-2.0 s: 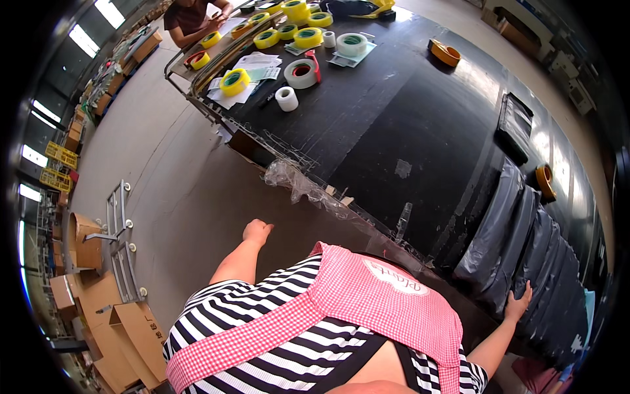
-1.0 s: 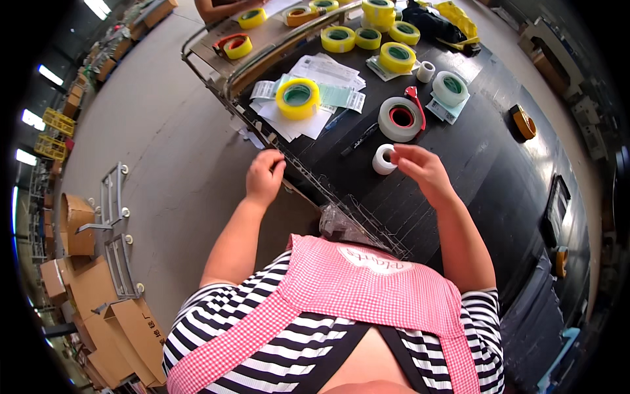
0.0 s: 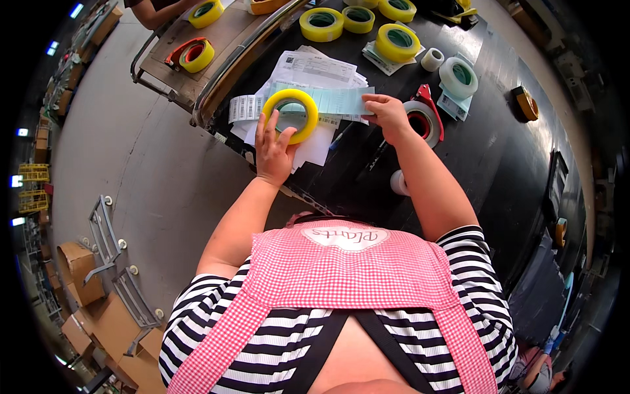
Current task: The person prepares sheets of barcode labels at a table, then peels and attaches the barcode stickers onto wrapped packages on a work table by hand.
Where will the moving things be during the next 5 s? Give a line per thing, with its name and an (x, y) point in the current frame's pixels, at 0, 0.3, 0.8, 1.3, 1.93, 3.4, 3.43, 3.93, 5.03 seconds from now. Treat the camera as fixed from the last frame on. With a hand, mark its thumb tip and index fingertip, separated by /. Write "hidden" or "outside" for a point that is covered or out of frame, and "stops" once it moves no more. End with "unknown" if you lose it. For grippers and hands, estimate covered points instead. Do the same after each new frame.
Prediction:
yellow tape roll: (290, 115) (291, 117) (296, 113) (291, 92) stops
long strip of barcode labels: (326, 100) (353, 94) (442, 140) (451, 130) (328, 124) (325, 116) (325, 116) (316, 106) (298, 111)
left hand: (297, 139)/(294, 129) (295, 144)/(294, 135) (301, 150)/(304, 129) (327, 187)/(352, 174) (260, 123)/(267, 111) (321, 122)/(331, 121) (321, 122)/(331, 121) (314, 114)/(318, 109) (277, 117)/(284, 101)
right hand: (364, 101)/(360, 97) (407, 91)/(410, 74) (550, 212)/(560, 192) (581, 124)/(585, 120) (402, 97)/(401, 89) (366, 84)/(364, 78) (366, 84)/(364, 78) (360, 95)/(360, 83) (353, 120)/(347, 112)

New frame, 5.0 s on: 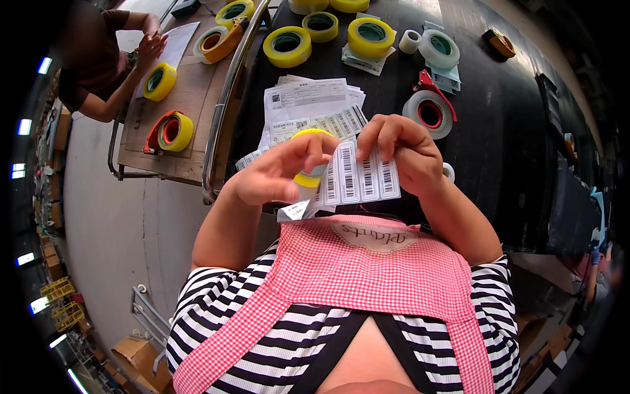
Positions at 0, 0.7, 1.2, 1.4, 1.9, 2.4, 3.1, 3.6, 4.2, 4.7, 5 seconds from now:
long strip of barcode labels: (345, 177) (336, 157) (268, 155) (270, 158) (273, 151) (276, 148) (271, 151) (273, 146) (279, 141) stops
blue pen: hidden hidden (369, 156) (370, 156) (379, 159) (391, 138) (370, 77) (375, 82) (370, 88) stops
left hand: (316, 183)/(316, 164) (315, 151)/(307, 121) (256, 135)/(232, 115) (257, 138)/(233, 117) (257, 133)/(235, 111) (260, 126)/(243, 110) (255, 129)/(243, 119) (257, 127)/(245, 116) (265, 123)/(253, 110) (265, 122)/(253, 110) (268, 116)/(256, 107)
right hand: (392, 160)/(390, 159) (385, 115)/(374, 101) (374, 149)/(374, 149) (378, 146)/(377, 146) (373, 150)/(368, 143) (378, 133)/(375, 120) (351, 78)/(353, 76) (354, 81)/(359, 82) (349, 87)/(356, 89) stops

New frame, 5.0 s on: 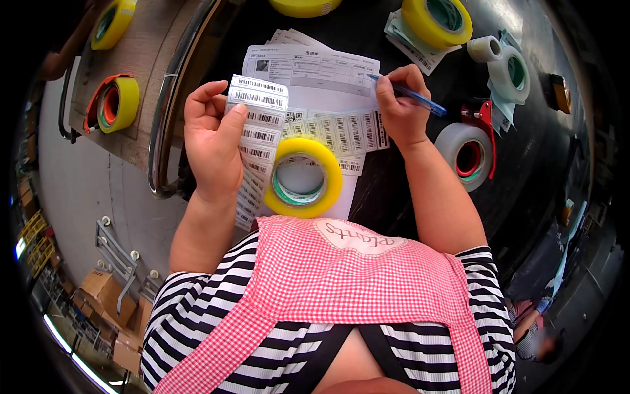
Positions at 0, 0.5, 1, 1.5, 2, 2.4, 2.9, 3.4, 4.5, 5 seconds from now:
long strip of barcode labels: (257, 146) (261, 143) (246, 151) (237, 236) (218, 276) (351, 303) (424, 361) (426, 348) (459, 338) (471, 342)
blue pen: (408, 94) (396, 98) (407, 97) (398, 127) (389, 152) (389, 152) (389, 152) hidden hidden hidden
left hand: (242, 106)/(225, 85) (246, 105)/(230, 84) (220, 109)/(206, 88) (198, 198)/(164, 158) unknown
right hand: (379, 77)/(389, 85) (371, 82)/(381, 88) (391, 81)/(399, 79) (370, 192)/(363, 178) (273, 263)/(265, 247) (398, 327)/(408, 320) (416, 369)/(432, 372) (426, 349)/(426, 348) (446, 343)/(447, 340) (416, 337)/(414, 335)

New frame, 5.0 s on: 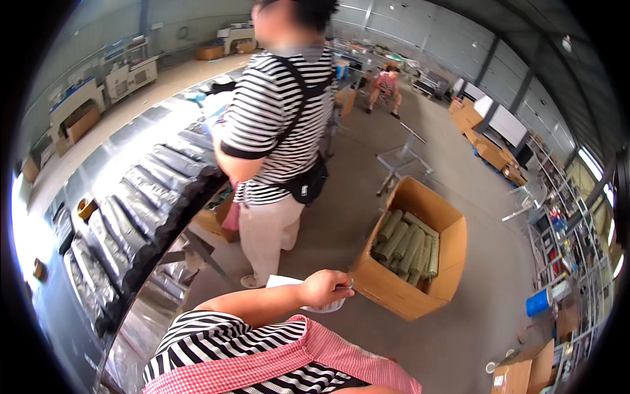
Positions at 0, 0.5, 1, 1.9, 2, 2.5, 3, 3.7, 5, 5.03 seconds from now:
long strip of barcode labels: (307, 299) (339, 275) (315, 233) (300, 216) (300, 220) (351, 208) (357, 184) (362, 144) (350, 87) (349, 87)
left hand: (349, 296)/(341, 291) (347, 264)/(338, 262) (316, 227)/(310, 226) (354, 192)/(346, 195) (355, 192)/(348, 196) (356, 205)/(348, 206) (359, 177)/(353, 181) (364, 136)/(360, 139) (349, 81)/(349, 84) (348, 81)/(348, 84)
right hand: (378, 354)/(376, 356) (389, 320)/(390, 321) (361, 231)/(362, 228) (367, 209)/(367, 209) (368, 210)/(368, 210) (382, 219)/(380, 216) (398, 221)/(392, 220) (377, 166)/(372, 161) (350, 84)/(349, 84) (348, 84)/(348, 84)

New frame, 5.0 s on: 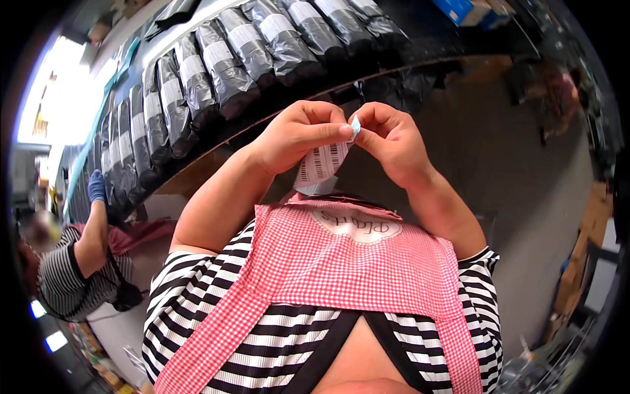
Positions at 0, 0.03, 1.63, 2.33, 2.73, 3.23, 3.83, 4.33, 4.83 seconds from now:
long strip of barcode labels: (321, 164) (321, 157) (364, 33) (374, 35) (373, 35) (372, 35) (348, 4) (341, 10) (331, 30)
small barcode sticker: (354, 128) (356, 120) outside outside outside outside outside stops
small barcode sticker: hidden hidden hidden hidden hidden hidden hidden outside (338, 19)
left hand: (345, 126)/(338, 139) (347, 118)/(339, 132) (367, 24)/(359, 22) (375, 27)/(373, 28) unknown
right hand: (351, 135)/(351, 131) (351, 128)/(352, 124) outside outside outside outside outside (343, 4)/(338, 0) (339, 13)/(339, 16)

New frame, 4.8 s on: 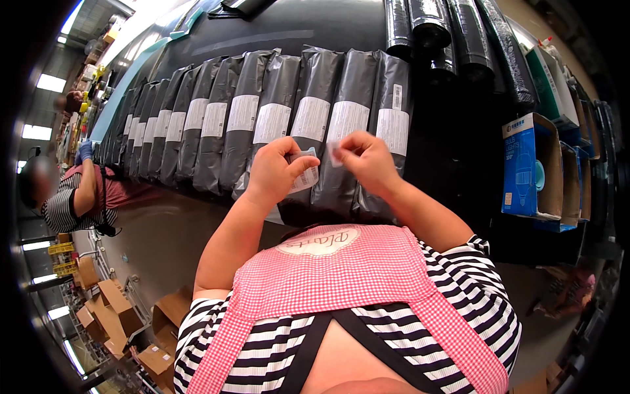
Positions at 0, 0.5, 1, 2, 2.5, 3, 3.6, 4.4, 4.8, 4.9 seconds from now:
long strip of barcode labels: (303, 177) (276, 181) (277, 177) (285, 179) (268, 183) (185, 217) (213, 175) (239, 136) (230, 140) (228, 138)
small barcode sticker: (334, 155) (352, 87) (351, 89) (352, 88) (352, 88) (352, 88) hidden hidden hidden hidden
small barcode sticker: hidden hidden hidden (305, 154) (274, 168) (292, 155) (331, 125) (330, 82) (324, 87) (324, 86)
left hand: (316, 163)/(297, 165) (349, 184)/(337, 175) (349, 185)/(337, 176) (298, 162)/(289, 160) (267, 174)/(254, 175) (184, 203)/(179, 202) (216, 154)/(214, 155) (317, 164)/(313, 153) (310, 169)/(302, 160) (310, 169)/(301, 161)
right hand: (337, 149)/(338, 149) (351, 92)/(352, 87) (348, 97)/(354, 89) (305, 174)/(308, 159) (284, 170)/(285, 168) (294, 152)/(294, 154) (332, 124)/(337, 124) (331, 83)/(334, 78) (323, 90)/(325, 84) (323, 90)/(325, 85)

